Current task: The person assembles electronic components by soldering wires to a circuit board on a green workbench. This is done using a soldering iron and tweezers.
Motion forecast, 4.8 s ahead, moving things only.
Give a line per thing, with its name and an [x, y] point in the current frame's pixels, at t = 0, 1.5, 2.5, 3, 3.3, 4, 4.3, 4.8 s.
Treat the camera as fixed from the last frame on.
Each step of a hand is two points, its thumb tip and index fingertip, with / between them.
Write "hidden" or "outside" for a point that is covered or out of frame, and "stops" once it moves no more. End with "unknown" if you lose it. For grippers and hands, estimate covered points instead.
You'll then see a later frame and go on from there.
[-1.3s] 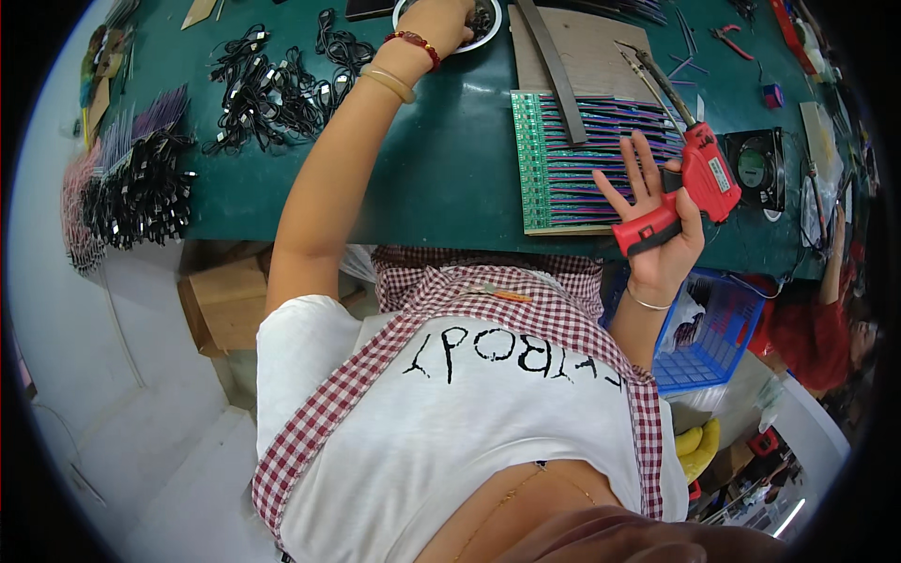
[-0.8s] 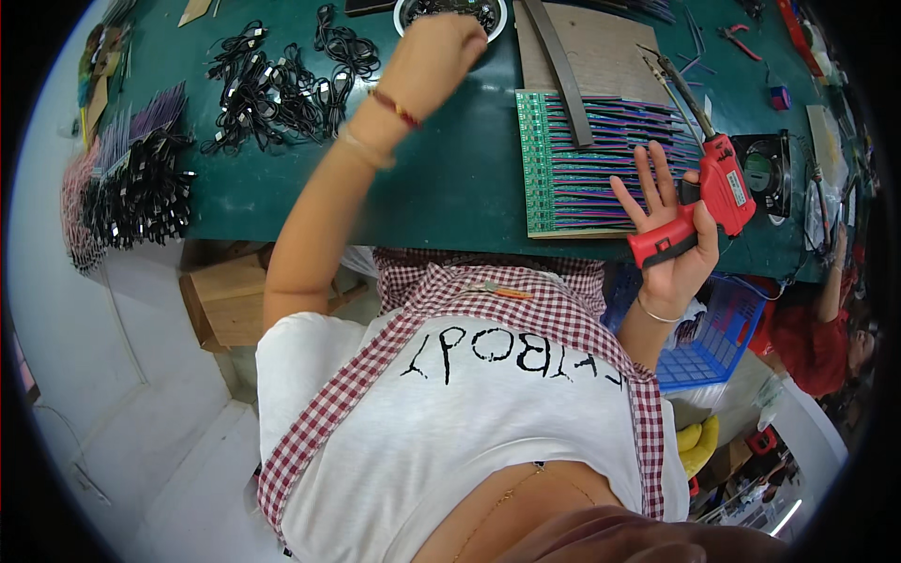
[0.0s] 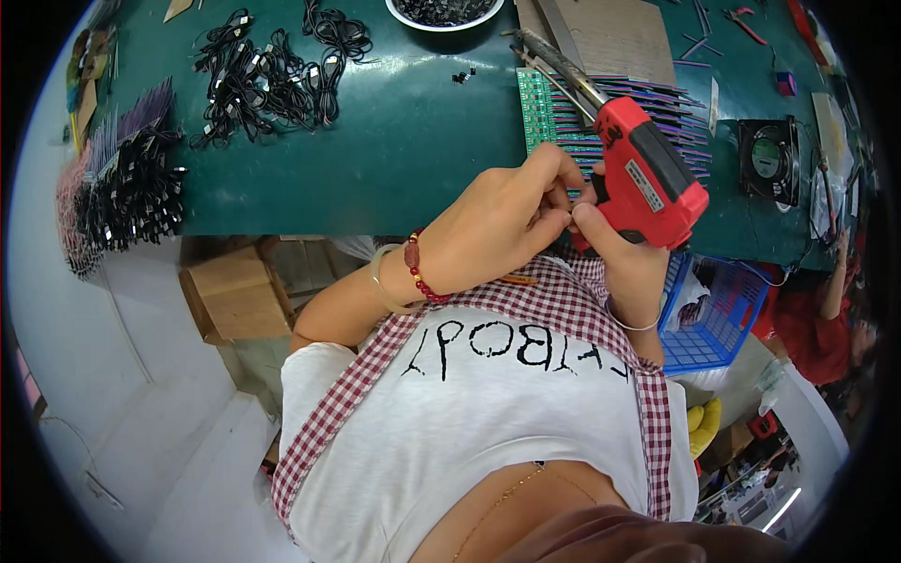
red soldering gun: [638, 166] [645, 174] [644, 183] [656, 183] [642, 174] [667, 187] [673, 191] [692, 190]
small black component: [573, 207] [516, 81] [517, 83] [515, 84] [515, 83] [515, 83] [513, 82] [507, 76]
left hand: [561, 212]/[566, 177] [512, 82]/[506, 91] [514, 85]/[502, 90] [512, 86]/[503, 91] [513, 84]/[503, 92] [512, 85]/[501, 92] [511, 86]/[501, 92] [476, 77]/[462, 67]
right hand: [580, 210]/[594, 182] [615, 205]/[620, 190] [616, 216]/[622, 203] [620, 212]/[626, 188] [612, 208]/[618, 190] [631, 213]/[636, 188] [634, 215]/[640, 191] [654, 212]/[657, 187]

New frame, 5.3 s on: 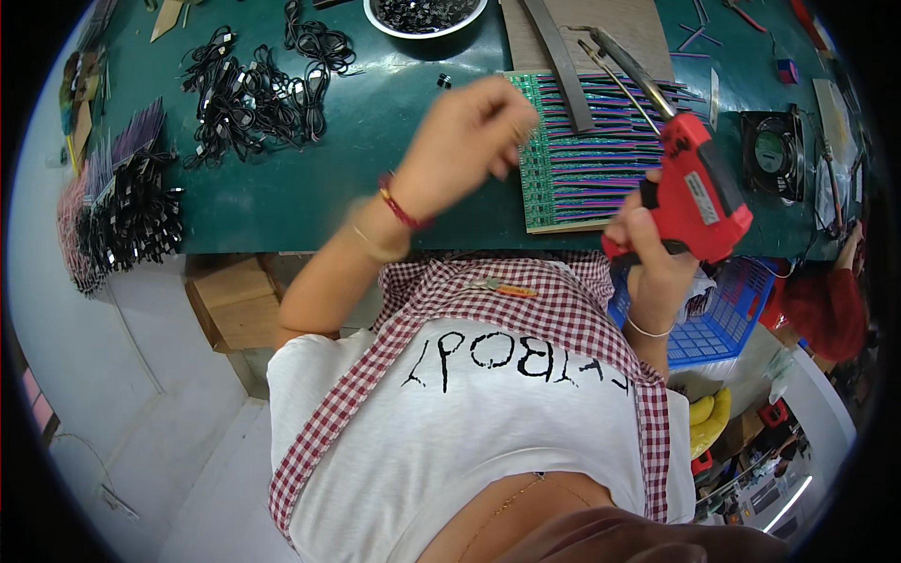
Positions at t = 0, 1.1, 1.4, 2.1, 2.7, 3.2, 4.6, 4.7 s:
red soldering gun: [691, 177] [655, 189] [643, 189] [641, 190] [637, 189] [658, 195] [651, 166] [649, 162]
left hand: [528, 112]/[522, 122] [503, 92]/[498, 104] [504, 92]/[493, 102] [505, 90]/[493, 102] [505, 89]/[493, 99] [506, 90]/[494, 100] [571, 207]/[579, 204] [572, 204]/[574, 197]
right hand: [636, 210]/[650, 175] [619, 221]/[629, 196] [609, 222]/[621, 199] [608, 219]/[616, 211] [604, 222]/[610, 211] [620, 223]/[629, 198] [589, 203]/[604, 178] [589, 200]/[605, 170]

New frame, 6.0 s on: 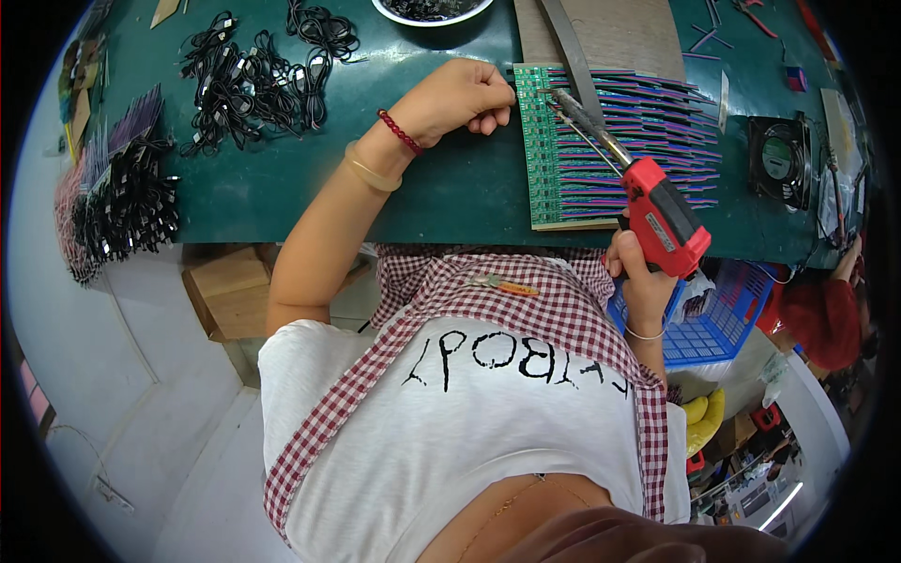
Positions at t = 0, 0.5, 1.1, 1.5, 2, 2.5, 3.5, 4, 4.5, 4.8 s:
red soldering gun: [657, 208] [644, 201] [647, 202] [641, 207] [659, 212] [680, 217] [667, 201] [660, 194] [665, 199] [653, 219]
left hand: [513, 95]/[505, 105] [511, 96]/[504, 105] [514, 95]/[504, 105] [511, 98]/[504, 106] [513, 96]/[504, 105] [466, 69]/[448, 59] [583, 234]/[587, 226] [572, 227]/[578, 215] [513, 126]/[509, 135] [513, 103]/[503, 115]
right hand: [623, 233]/[627, 209] [610, 229]/[618, 210] [614, 231]/[618, 212] [604, 235]/[608, 229] [621, 237]/[631, 209] [639, 237]/[646, 208] [594, 234]/[625, 182] [595, 223]/[604, 210] [614, 230]/[614, 221] [623, 247]/[627, 217]

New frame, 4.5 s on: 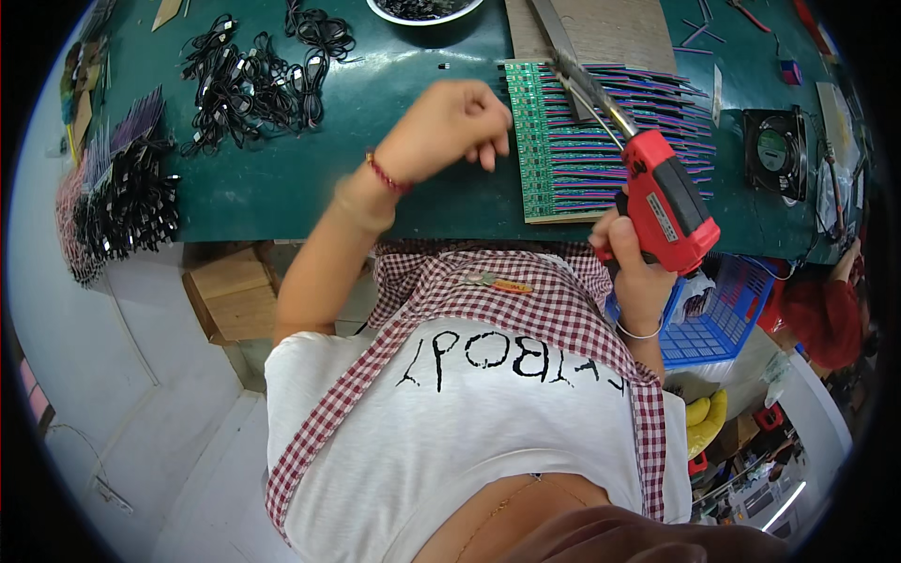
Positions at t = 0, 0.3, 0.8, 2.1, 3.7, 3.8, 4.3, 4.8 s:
red soldering gun: [660, 191] [649, 213] [635, 206] [660, 216] hidden [840, 360] [804, 310] [644, 200]
small black component: [443, 66] [443, 66] hidden hidden hidden hidden [528, 106] [581, 226]
left hand: [508, 121]/[503, 130] [508, 99]/[499, 111] [511, 100]/[501, 111] [515, 99]/[499, 106] [422, 58]/[426, 61] [421, 55]/[428, 60] [519, 111]/[522, 107] [568, 227]/[569, 217]
right hand: [609, 222]/[609, 214] [619, 241]/[623, 212] [607, 234]/[614, 216] [624, 238]/[630, 213] unknown

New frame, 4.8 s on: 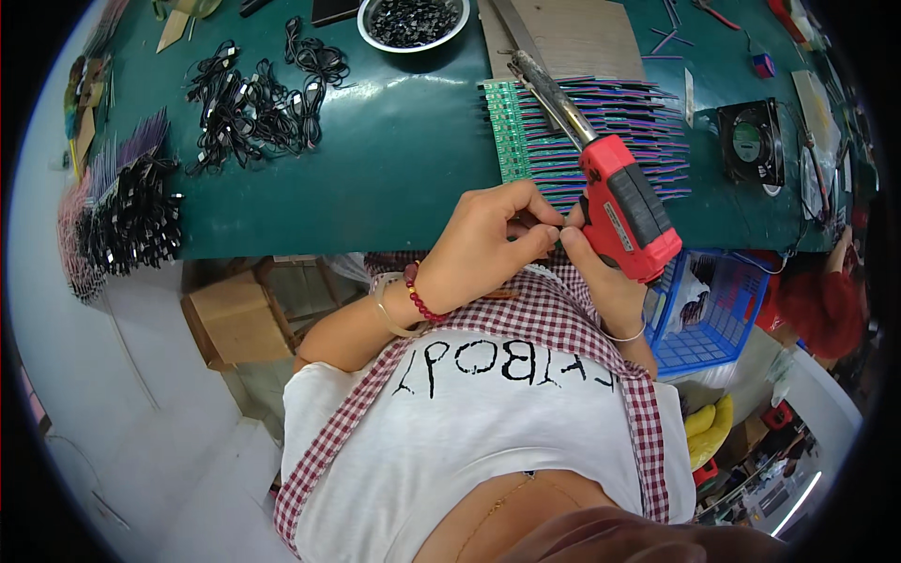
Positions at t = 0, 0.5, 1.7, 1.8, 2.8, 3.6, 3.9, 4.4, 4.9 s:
red soldering gun: [619, 200] [625, 192] [614, 225] [614, 225] [625, 224] [634, 220] [669, 224] [694, 227] [658, 204]
small black component: [562, 229] hidden [491, 127] stops
left hand: [550, 232]/[550, 222] [520, 198]/[517, 201] [492, 131]/[478, 139] [492, 131]/[478, 139] [493, 132]/[478, 136] [492, 133]/[478, 136] [462, 65]/[449, 75] [419, 9]/[409, 6] [543, 186]/[546, 177]
right hand: [566, 233]/[577, 209] [565, 228]/[569, 214] [580, 252]/[587, 240] [580, 253]/[586, 241] [593, 247]/[589, 257] [599, 245]/[604, 232] [635, 240]/[634, 216] [663, 241]/[658, 212] [591, 235]/[616, 194]

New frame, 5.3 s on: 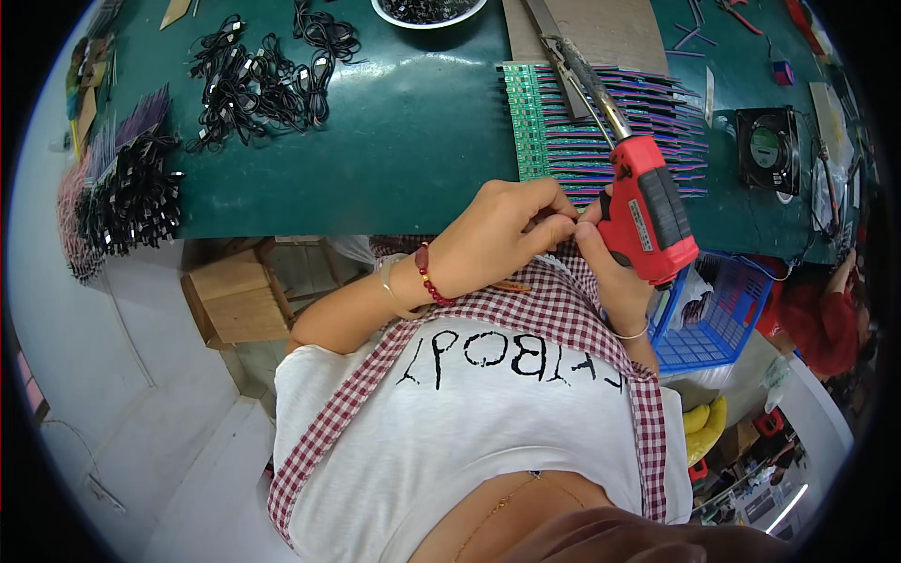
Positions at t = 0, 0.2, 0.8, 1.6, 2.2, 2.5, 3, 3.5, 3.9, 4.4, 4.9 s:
red soldering gun: [643, 200] [629, 200] [645, 235] [627, 232] [629, 234] [632, 235] [647, 235] [672, 239] [691, 234] [691, 231] [645, 207]
left hand: [568, 222]/[560, 217] [554, 217]/[548, 213] [509, 125]/[498, 132] [511, 126]/[499, 132] [512, 127]/[500, 133] [511, 126]/[499, 132] [510, 125]/[498, 132] outside outside/[435, 1] [448, 79]/[439, 74] [566, 217]/[563, 220]
right hand: [581, 225]/[586, 216] [574, 226]/[579, 217] [617, 256]/[618, 226] [593, 257]/[595, 257] [595, 255]/[594, 262] [603, 255]/[602, 239] [614, 255]/[614, 229] [640, 254]/[639, 226] [660, 249]/[655, 220] [663, 243]/[657, 213] [574, 238]/[597, 190]

